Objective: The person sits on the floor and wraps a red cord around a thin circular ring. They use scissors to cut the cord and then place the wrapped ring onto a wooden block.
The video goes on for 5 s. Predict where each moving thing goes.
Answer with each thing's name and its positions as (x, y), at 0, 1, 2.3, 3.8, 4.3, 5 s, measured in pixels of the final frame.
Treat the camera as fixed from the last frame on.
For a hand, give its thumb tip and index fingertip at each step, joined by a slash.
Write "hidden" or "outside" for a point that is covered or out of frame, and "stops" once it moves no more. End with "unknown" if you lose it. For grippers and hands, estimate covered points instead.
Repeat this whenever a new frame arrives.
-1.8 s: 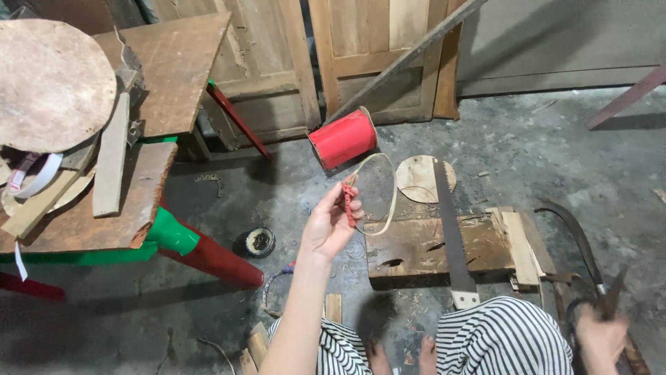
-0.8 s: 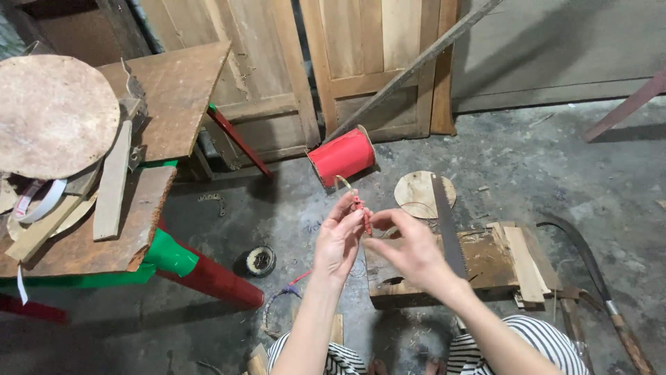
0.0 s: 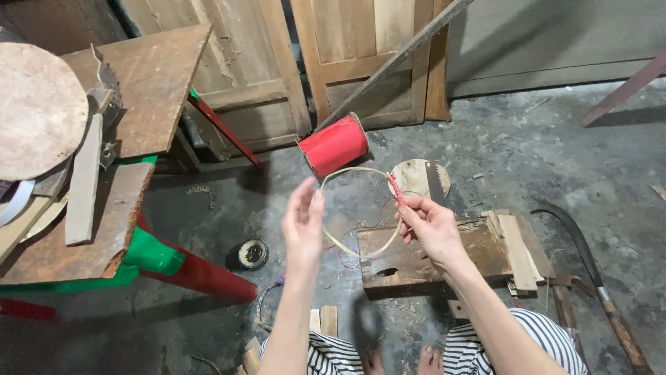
thin bamboo ring wrapped with red cord: (360, 213) (378, 226) (389, 189) (387, 211) (390, 216) (406, 232)
left hand: (321, 194)/(312, 178) (340, 204)/(349, 197) (354, 169)/(368, 174) (352, 184)/(365, 190) (356, 201)/(368, 202) (372, 229)/(379, 234)
right hand: (400, 208)/(397, 204) (406, 207)/(401, 202) (412, 166)/(408, 163) (410, 186)/(398, 190) (422, 203)/(414, 196) (434, 211)/(426, 209)

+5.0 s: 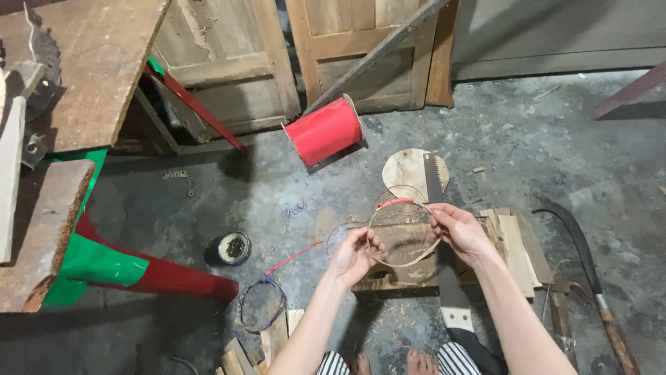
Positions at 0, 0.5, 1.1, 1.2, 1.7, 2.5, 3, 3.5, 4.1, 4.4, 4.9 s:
thin bamboo ring wrapped with red cord: (403, 233) (392, 240) (411, 231) (412, 230) (381, 237) (382, 222) (380, 220) (382, 221) (383, 222) (383, 222) (388, 224)
ring wrapped with purple cord: (262, 305) (262, 305) (262, 305) (259, 303) (267, 299) (386, 225) (382, 224) (384, 223) (385, 225) stops
left hand: (366, 228)/(373, 234) (357, 222)/(362, 231) (267, 303)/(260, 296) (242, 314)/(234, 313) (244, 300)/(238, 297) (345, 229)/(338, 221) (342, 230)/(341, 220) (340, 229)/(340, 220) (343, 232)/(343, 222) (343, 233)/(342, 223) (350, 236)/(348, 227)
right hand: (435, 212)/(426, 208) (415, 214)/(408, 223) (435, 215)/(424, 224) (433, 216)/(422, 225) (410, 223)/(397, 229) (424, 209)/(415, 202) (415, 212)/(414, 204) (427, 203)/(414, 201) (427, 204)/(415, 200) (425, 205)/(414, 202) (427, 209)/(424, 204)

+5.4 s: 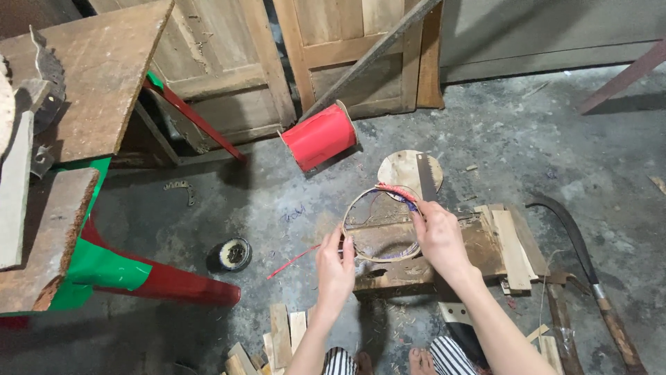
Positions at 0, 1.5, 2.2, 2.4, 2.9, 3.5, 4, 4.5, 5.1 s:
thin bamboo ring wrapped with red cord: (382, 224) (389, 252) stops
ring wrapped with purple cord: (382, 225) (382, 250) stops
hand saw with black and white handle: (447, 286) (441, 268) (580, 273) (580, 288) (572, 283) stops
pair of thin wooden slats: (279, 335) (279, 335) (279, 335) (279, 335) (279, 335) (279, 335) (278, 344) (277, 326) (356, 241)
left hand: (346, 238)/(345, 222) (346, 281)/(349, 273) (351, 288)/(355, 281) (343, 289)/(347, 283) (313, 311)/(316, 304) outside/(284, 365) (292, 347)/(263, 348) (285, 319)/(272, 306) (366, 242)/(358, 225)
right hand: (415, 215)/(414, 207) (439, 324)/(472, 300) (567, 322)/(613, 329) (579, 342)/(620, 346) (466, 276)/(466, 258) (421, 286)/(417, 274) (420, 283)/(415, 275) (424, 274)/(416, 268) (368, 203)/(364, 194)

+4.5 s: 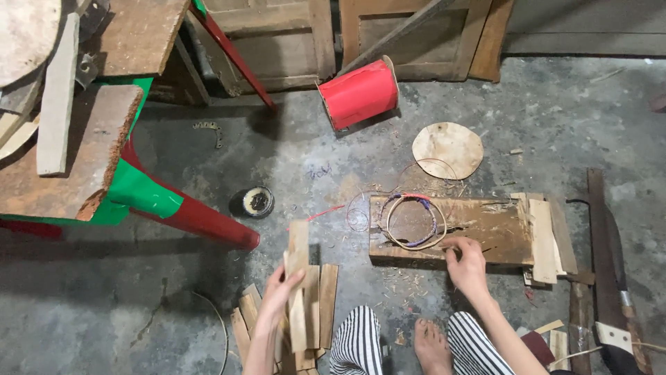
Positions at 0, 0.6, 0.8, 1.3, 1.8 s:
pair of thin wooden slats: (298, 276) (393, 207) (389, 213) (366, 241) (324, 290)
left hand: (305, 272)/(292, 257) (401, 210)/(394, 191) (396, 216)/(390, 199) (368, 239)/(368, 227) (303, 276)/(280, 259)
right hand: (450, 252)/(443, 245) (413, 169)/(409, 159) (407, 180)/(404, 175) (385, 216)/(380, 214) (349, 254)/(367, 225)

